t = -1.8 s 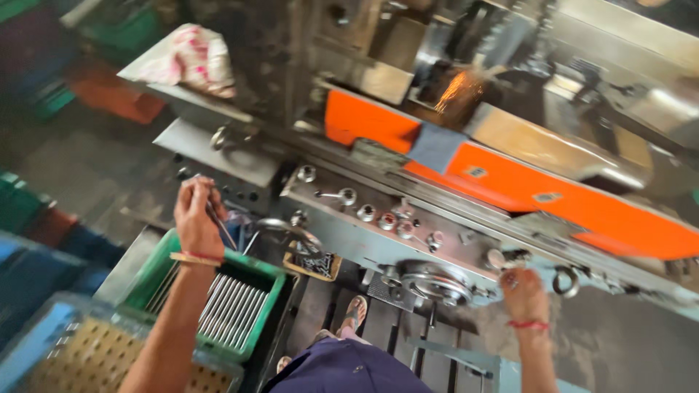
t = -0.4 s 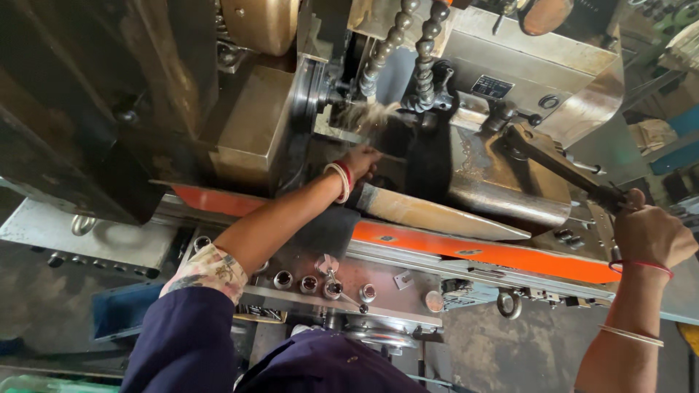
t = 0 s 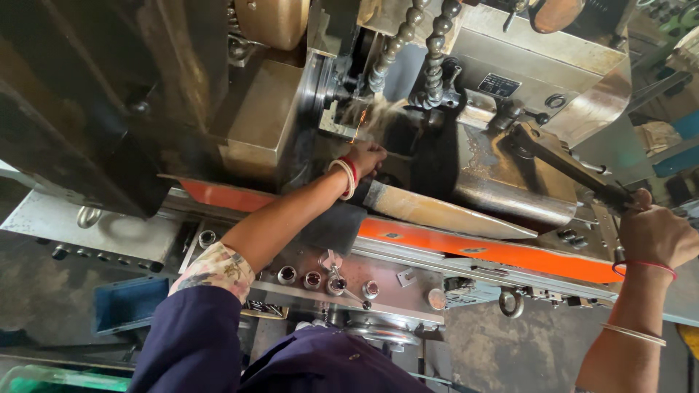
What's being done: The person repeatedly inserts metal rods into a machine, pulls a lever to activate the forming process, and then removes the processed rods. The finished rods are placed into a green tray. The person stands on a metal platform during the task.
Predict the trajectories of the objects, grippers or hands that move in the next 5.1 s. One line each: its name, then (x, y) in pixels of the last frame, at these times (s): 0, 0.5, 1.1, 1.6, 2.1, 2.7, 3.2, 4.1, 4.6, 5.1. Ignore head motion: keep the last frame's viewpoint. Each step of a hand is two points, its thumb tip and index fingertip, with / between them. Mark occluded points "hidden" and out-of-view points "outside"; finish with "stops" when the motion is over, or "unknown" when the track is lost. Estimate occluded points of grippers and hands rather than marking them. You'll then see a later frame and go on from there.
long dark lever: (570, 168) (572, 167) (573, 166) (576, 173) (580, 179) (582, 183) (586, 184) (589, 178) stops
steel rod: hidden hidden hidden (387, 164) (395, 155) (393, 160) (395, 155) (398, 149) (388, 119) (396, 120)
steel rod: hidden hidden hidden (387, 110) (392, 118) (391, 120) (392, 120) (379, 131) (385, 126) (391, 126)
left hand: (387, 151)/(386, 153) (394, 163)/(393, 162) (391, 164)/(391, 162) (393, 112)/(392, 115) (383, 99)/(386, 107) (380, 105)/(386, 114) (369, 97)/(384, 109) (372, 112)/(378, 116) (368, 100)/(367, 101) (368, 102)/(372, 100)
right hand: (644, 197)/(647, 227) (647, 196)/(647, 222) (646, 195)/(643, 219) (649, 198)/(653, 231) (661, 212)/(661, 245) (666, 225)/(664, 250) (668, 225)/(666, 248) (673, 212)/(665, 230) (679, 212)/(677, 235) (680, 211)/(671, 231)

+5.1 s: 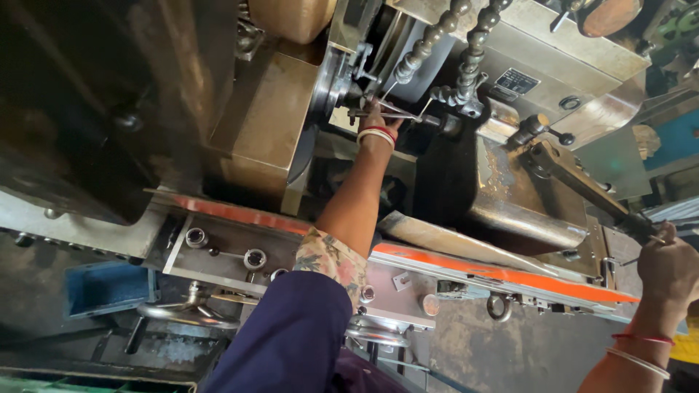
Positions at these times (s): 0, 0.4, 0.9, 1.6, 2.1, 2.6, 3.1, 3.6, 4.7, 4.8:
steel rod: (394, 117) (392, 114) (405, 136) (105, 275) (107, 332) (87, 365) (70, 383) outside outside hidden
left hand: (372, 89)/(376, 87) (369, 88)/(373, 86) (399, 101)/(397, 94) (95, 273)/(101, 272) (94, 317)/(103, 338) (69, 343)/(76, 355) (54, 367)/(54, 386) outside outside outside
right hand: (669, 229)/(656, 246) (648, 242)/(656, 261) (498, 266)/(495, 268) (225, 278)/(228, 257) (132, 319)/(127, 333) (104, 343)/(106, 365) (93, 358)/(100, 378) outside outside/(116, 389) (119, 392)/(117, 385)

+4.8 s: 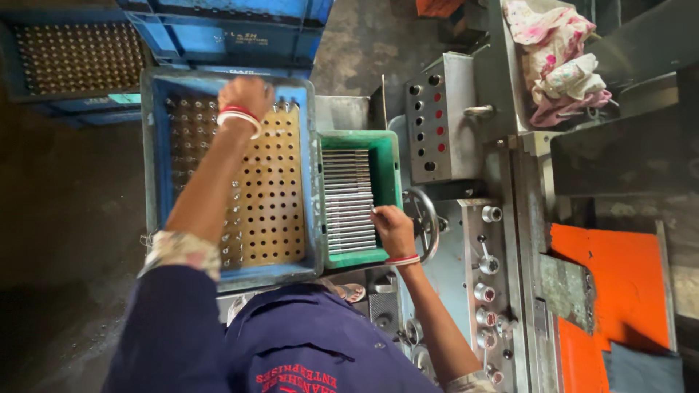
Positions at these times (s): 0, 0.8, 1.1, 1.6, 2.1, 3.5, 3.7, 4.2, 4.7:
steel rod: (355, 212) (362, 207) (381, 209) (387, 234) (385, 220) (365, 204) (484, 210) outside hidden
left hand: (272, 87)/(260, 93) (345, 179)/(342, 188) (361, 158)/(361, 177) (390, 182)/(392, 187) (403, 211)/(393, 220) (388, 167)/(389, 168) (532, 179)/(529, 182) outside (649, 356)/(637, 352)
right hand: (371, 215)/(375, 211) (390, 204)/(378, 218) (389, 233)/(389, 247) (380, 249)/(396, 255) (410, 259)/(412, 252) outside outside outside outside

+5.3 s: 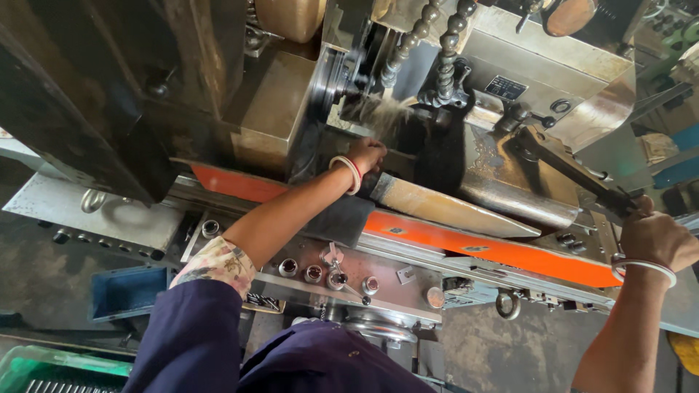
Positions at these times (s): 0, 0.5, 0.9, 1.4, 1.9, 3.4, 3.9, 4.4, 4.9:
long dark lever: (575, 170) (578, 178) (580, 185) (584, 191) (578, 192) (589, 190) (581, 186) (586, 184) (553, 175)
steel rod: hidden (400, 111) (400, 115) (395, 117) (398, 126) (396, 123) (391, 120) (391, 120) (383, 100)
steel rod: hidden (397, 152) (395, 151) (395, 153) (403, 156) (401, 117) (399, 115) (400, 117) hidden
left hand: (389, 148)/(387, 146) (397, 92)/(399, 100) (389, 91)/(391, 100) (382, 94)/(393, 105) (376, 103)/(386, 106) (373, 103)/(377, 100) (371, 100)/(381, 103) (366, 97)/(375, 99) (405, 100)/(404, 99)
right hand: (646, 200)/(648, 231) (651, 211)/(654, 243) (652, 220)/(654, 250) (661, 231)/(656, 254) (646, 244)/(646, 266) (661, 228)/(658, 248) (650, 220)/(648, 249) (635, 221)/(671, 224) (340, 289)/(336, 270)

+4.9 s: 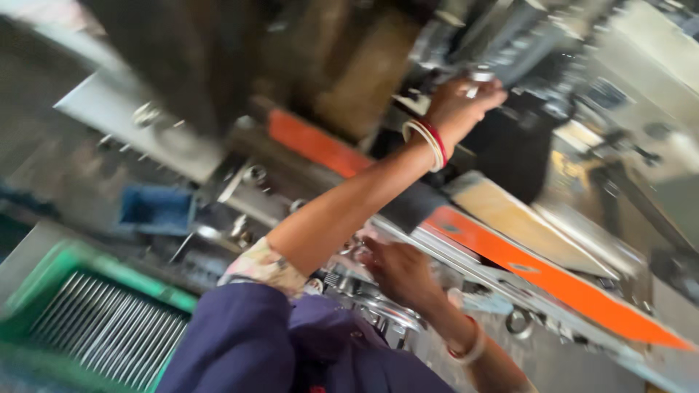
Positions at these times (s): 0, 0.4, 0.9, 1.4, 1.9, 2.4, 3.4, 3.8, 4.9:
steel rod: (476, 85) (318, 153) (115, 240) (100, 292) outside outside hidden hidden hidden
steel rod: hidden hidden hidden hidden (94, 315) (124, 305) (60, 331) (118, 308) (120, 340)
left hand: (503, 92)/(500, 89) (167, 125)/(159, 123) (104, 217)/(115, 235) (114, 265)/(120, 280) outside outside outside/(8, 347) (87, 275)/(104, 277) (121, 309)/(133, 322)
right hand: (372, 267)/(372, 248) (274, 210)/(276, 177) (141, 232)/(151, 251) (102, 307)/(122, 297) (117, 305)/(109, 300) (127, 305)/(121, 304) (94, 324)/(121, 322) (121, 340)/(141, 325) (135, 356)/(151, 349)

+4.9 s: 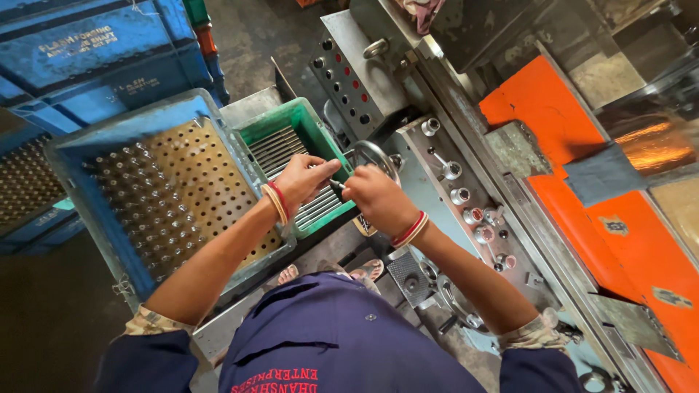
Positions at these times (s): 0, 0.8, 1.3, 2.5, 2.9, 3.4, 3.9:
steel rod: (331, 181) (272, 185) (434, 112) hidden hidden hidden hidden
left hand: (338, 163)/(335, 178) (269, 156)/(273, 166) (464, 65)/(463, 68) (618, 187)/(611, 187) (619, 188)/(611, 188) (622, 191)/(616, 190) (617, 196)/(611, 196)
right hand: (345, 193)/(349, 197) (439, 253)/(433, 269) (615, 363)/(619, 366) outside outside outside outside

